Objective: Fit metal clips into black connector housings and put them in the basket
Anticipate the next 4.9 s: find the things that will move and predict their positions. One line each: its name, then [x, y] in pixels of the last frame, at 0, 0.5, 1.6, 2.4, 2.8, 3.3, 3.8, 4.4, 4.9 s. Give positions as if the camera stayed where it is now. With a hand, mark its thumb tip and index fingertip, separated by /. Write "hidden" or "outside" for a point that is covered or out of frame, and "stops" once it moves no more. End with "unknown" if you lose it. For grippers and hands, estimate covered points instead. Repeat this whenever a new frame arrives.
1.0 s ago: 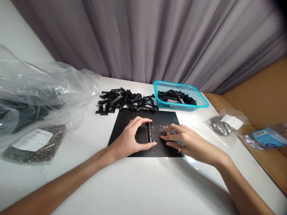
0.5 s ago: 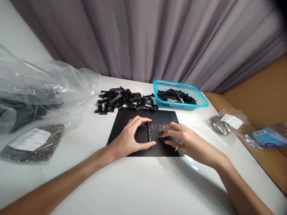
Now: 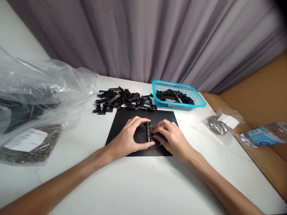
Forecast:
black connector housing: [148, 132] [148, 133] [151, 137] [151, 138] [151, 138] [151, 139] [150, 139] [151, 142] [152, 144]
white cotton swab: [163, 142] [167, 139] [172, 138] [168, 145] [166, 145] [164, 146] [161, 150] hidden hidden
left hand: [152, 142]/[151, 123] [152, 144]/[151, 123] [156, 149]/[154, 126] [155, 148]/[154, 127] [155, 147]/[154, 129] [155, 148]/[154, 129] [154, 149]/[154, 131] [155, 154]/[153, 133] [154, 156]/[153, 136]
right hand: [155, 134]/[153, 132] [159, 131]/[157, 132] [161, 128]/[158, 130] [159, 129]/[154, 132] [158, 130]/[155, 133] [156, 132]/[153, 133] [156, 134]/[150, 135] [154, 131]/[155, 132] [152, 133]/[157, 135]

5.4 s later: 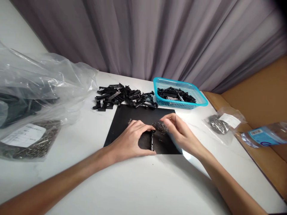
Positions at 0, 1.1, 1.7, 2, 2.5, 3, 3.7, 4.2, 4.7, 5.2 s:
black connector housing: [152, 140] [152, 139] [152, 140] [146, 124] [130, 104] [132, 107] [133, 109] [130, 106] [127, 108] [128, 108]
left hand: [155, 153]/[156, 131] [156, 153]/[155, 130] [155, 154]/[155, 130] [152, 135]/[148, 115] [138, 110]/[128, 96] [140, 114]/[132, 99] [141, 116]/[133, 102] [138, 112]/[130, 98] [139, 111]/[128, 104] [140, 115]/[128, 101]
right hand: [165, 120]/[161, 123] [159, 127]/[156, 131] [158, 127]/[155, 133] [172, 116]/[169, 127] [136, 140]/[133, 130] [136, 144]/[132, 131] [139, 140]/[135, 127] [141, 132]/[139, 123] [158, 120]/[149, 120] [164, 120]/[164, 125]

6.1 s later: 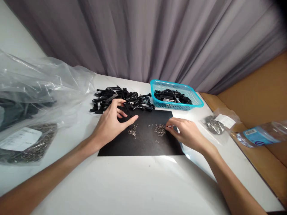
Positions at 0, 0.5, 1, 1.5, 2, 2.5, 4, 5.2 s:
black connector housing: [126, 110] [127, 112] [122, 104] [118, 102] [121, 104] [121, 105] [142, 128] [143, 130]
left hand: [137, 117]/[126, 103] [137, 119]/[127, 106] [131, 109]/[119, 97] [128, 108]/[116, 97] [130, 110]/[118, 98] [130, 110]/[118, 98] [146, 140]/[146, 116] [143, 138]/[147, 120]
right hand: [168, 127]/[168, 130] [167, 128]/[163, 123] [154, 128]/[151, 130] [129, 125]/[129, 123] [131, 134]/[126, 129] [132, 127]/[127, 125] [151, 133]/[151, 136] [146, 144]/[143, 144]

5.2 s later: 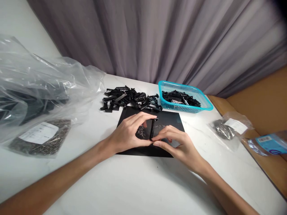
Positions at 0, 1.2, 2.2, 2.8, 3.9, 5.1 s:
black connector housing: [152, 129] [151, 128] [150, 129] [150, 131] [155, 138] [154, 131]
white cotton swab: hidden [164, 129] [160, 138] [159, 141] [165, 130] [168, 125]
left hand: [152, 137]/[157, 120] [154, 140]/[155, 119] [153, 139]/[155, 120] [152, 141]/[154, 121] [160, 152]/[160, 131] [160, 144]/[159, 124]
right hand: [156, 143]/[153, 143] [166, 134]/[159, 126] [158, 138]/[157, 140] [157, 142]/[155, 144] [163, 131]/[161, 132] [170, 127]/[164, 114]

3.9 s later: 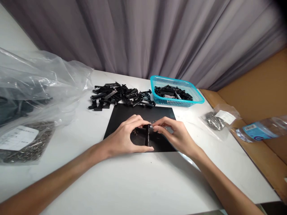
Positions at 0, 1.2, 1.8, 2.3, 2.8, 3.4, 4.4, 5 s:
black connector housing: [148, 135] [146, 128] [148, 133] [148, 132] [148, 134] [148, 133] [148, 136] [143, 125]
white cotton swab: [157, 127] [160, 122] [159, 124] [159, 124] [159, 125] [160, 123] [157, 126] [152, 133]
left hand: [153, 149]/[152, 128] [152, 141]/[150, 122] [152, 148]/[155, 122] [153, 148]/[155, 122] [153, 149]/[155, 124] [152, 147]/[155, 122] [152, 148]/[155, 125] [146, 136]/[146, 116]
right hand: [155, 128]/[153, 129] [161, 123]/[155, 111] [158, 125]/[157, 127] [158, 126]/[156, 127] [159, 126]/[156, 127] [160, 125]/[157, 126] [158, 129]/[154, 131] [142, 136]/[149, 141]

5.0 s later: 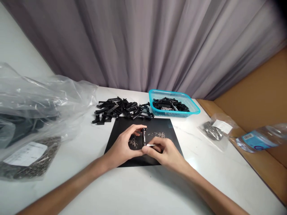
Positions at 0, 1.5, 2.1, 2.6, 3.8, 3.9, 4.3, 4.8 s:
white cotton swab: [152, 145] [194, 113] [169, 158] [156, 154] [156, 146] [157, 145] [158, 143] [159, 142]
black connector housing: hidden hidden hidden hidden [130, 118] [129, 117] [132, 121] [145, 132]
left hand: [147, 149]/[147, 128] [135, 127]/[134, 120] [135, 128]/[133, 119] [135, 128]/[135, 118] [131, 122]/[131, 121] [130, 119]/[130, 118] [132, 117]/[132, 120] [145, 137]/[147, 132]
right hand: [143, 149]/[149, 154] [189, 109]/[189, 114] [171, 161]/[157, 148] [154, 156]/[150, 147] [156, 144]/[152, 147] [157, 144]/[151, 145] [158, 142]/[152, 142] [157, 141]/[154, 145]

